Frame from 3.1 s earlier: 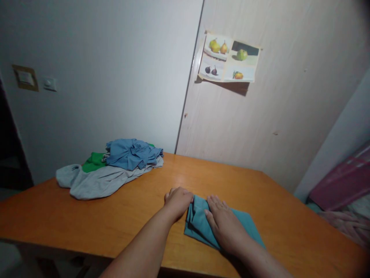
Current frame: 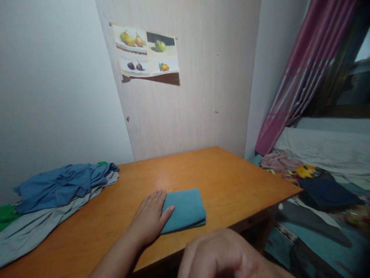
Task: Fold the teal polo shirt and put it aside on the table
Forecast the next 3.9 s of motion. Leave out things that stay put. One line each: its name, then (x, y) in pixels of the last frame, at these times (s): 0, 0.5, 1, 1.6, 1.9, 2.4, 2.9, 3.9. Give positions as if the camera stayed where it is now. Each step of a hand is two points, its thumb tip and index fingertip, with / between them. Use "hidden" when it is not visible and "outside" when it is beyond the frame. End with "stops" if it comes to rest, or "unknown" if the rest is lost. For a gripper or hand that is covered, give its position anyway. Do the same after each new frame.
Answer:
teal polo shirt: (173, 210) (170, 212) (170, 212) (167, 210) (164, 208) (163, 210) (176, 227) (179, 249)
left hand: (172, 209)/(165, 194) (195, 224)/(193, 200) (198, 225)/(197, 204) (194, 219)/(194, 204) (182, 212)/(184, 196) (157, 182)/(156, 165) (168, 203)/(154, 188) (186, 234)/(175, 224)

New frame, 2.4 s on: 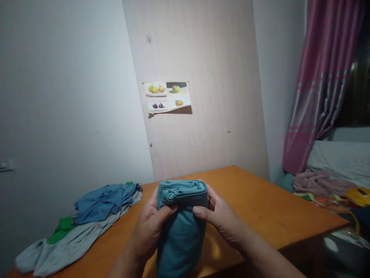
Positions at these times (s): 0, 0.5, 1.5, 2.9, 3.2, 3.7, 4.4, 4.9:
teal polo shirt: (182, 228) (192, 242) (194, 260) (205, 269) (206, 268) (211, 269) (214, 271) outside
left hand: (177, 202)/(175, 187) (185, 221)/(174, 207) (199, 249)/(191, 239) (206, 246)/(206, 236) (207, 243)/(199, 237) (206, 250)/(199, 224) (209, 252)/(197, 228) (216, 263)/(198, 216)
right hand: (196, 210)/(194, 184) (195, 219)/(189, 201) (211, 271)/(192, 239) (224, 272)/(207, 264) (223, 267)/(213, 261) (221, 264)/(211, 236) (225, 259)/(220, 250) (215, 253)/(212, 248)

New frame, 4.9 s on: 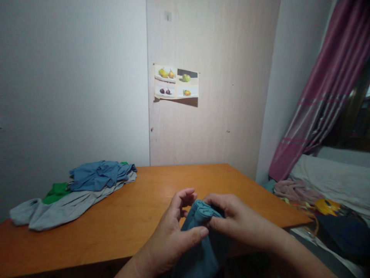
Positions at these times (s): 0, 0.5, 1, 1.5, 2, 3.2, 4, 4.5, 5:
teal polo shirt: (202, 241) (209, 222) (198, 196) (196, 211) (196, 214) (193, 217) stops
left hand: (204, 230)/(193, 195) (184, 254)/(187, 237) (169, 202)/(173, 201) (169, 227)/(172, 224) (198, 203)/(197, 198) (172, 202)/(175, 200) (171, 202)/(176, 203) (176, 197)/(178, 196) (172, 207)/(179, 203)
right hand: (205, 222)/(203, 220) (228, 197)/(225, 192) (223, 196)/(220, 190) (229, 207)/(222, 202) (195, 192)/(197, 194) (194, 206)/(200, 197) (195, 208)/(201, 199) stops

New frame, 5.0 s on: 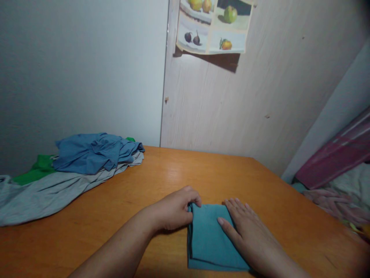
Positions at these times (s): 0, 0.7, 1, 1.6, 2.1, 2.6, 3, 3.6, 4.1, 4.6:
teal polo shirt: (219, 236) (219, 236) (218, 238) (224, 233) (227, 231) (226, 231) (226, 231) (232, 237) (237, 246) (234, 238)
left hand: (190, 215)/(200, 210) (190, 199)/(196, 203) (220, 214)/(219, 199) (223, 247)/(208, 209) (220, 241)/(207, 204) outside/(237, 249) outside/(236, 249) outside/(239, 262) (201, 238)/(206, 229) (204, 257)/(208, 258)
right hand: (220, 221)/(224, 204) (218, 219)/(223, 201) (217, 218)/(223, 200) (233, 223)/(236, 203) (268, 225)/(263, 213) (252, 276)/(246, 234) (250, 275)/(247, 235) unknown

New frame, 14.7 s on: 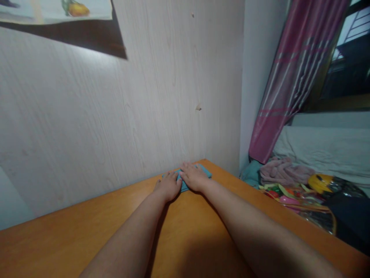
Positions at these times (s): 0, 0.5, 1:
right hand: (182, 172)/(182, 166) (200, 164)/(202, 160) (187, 176)/(189, 169)

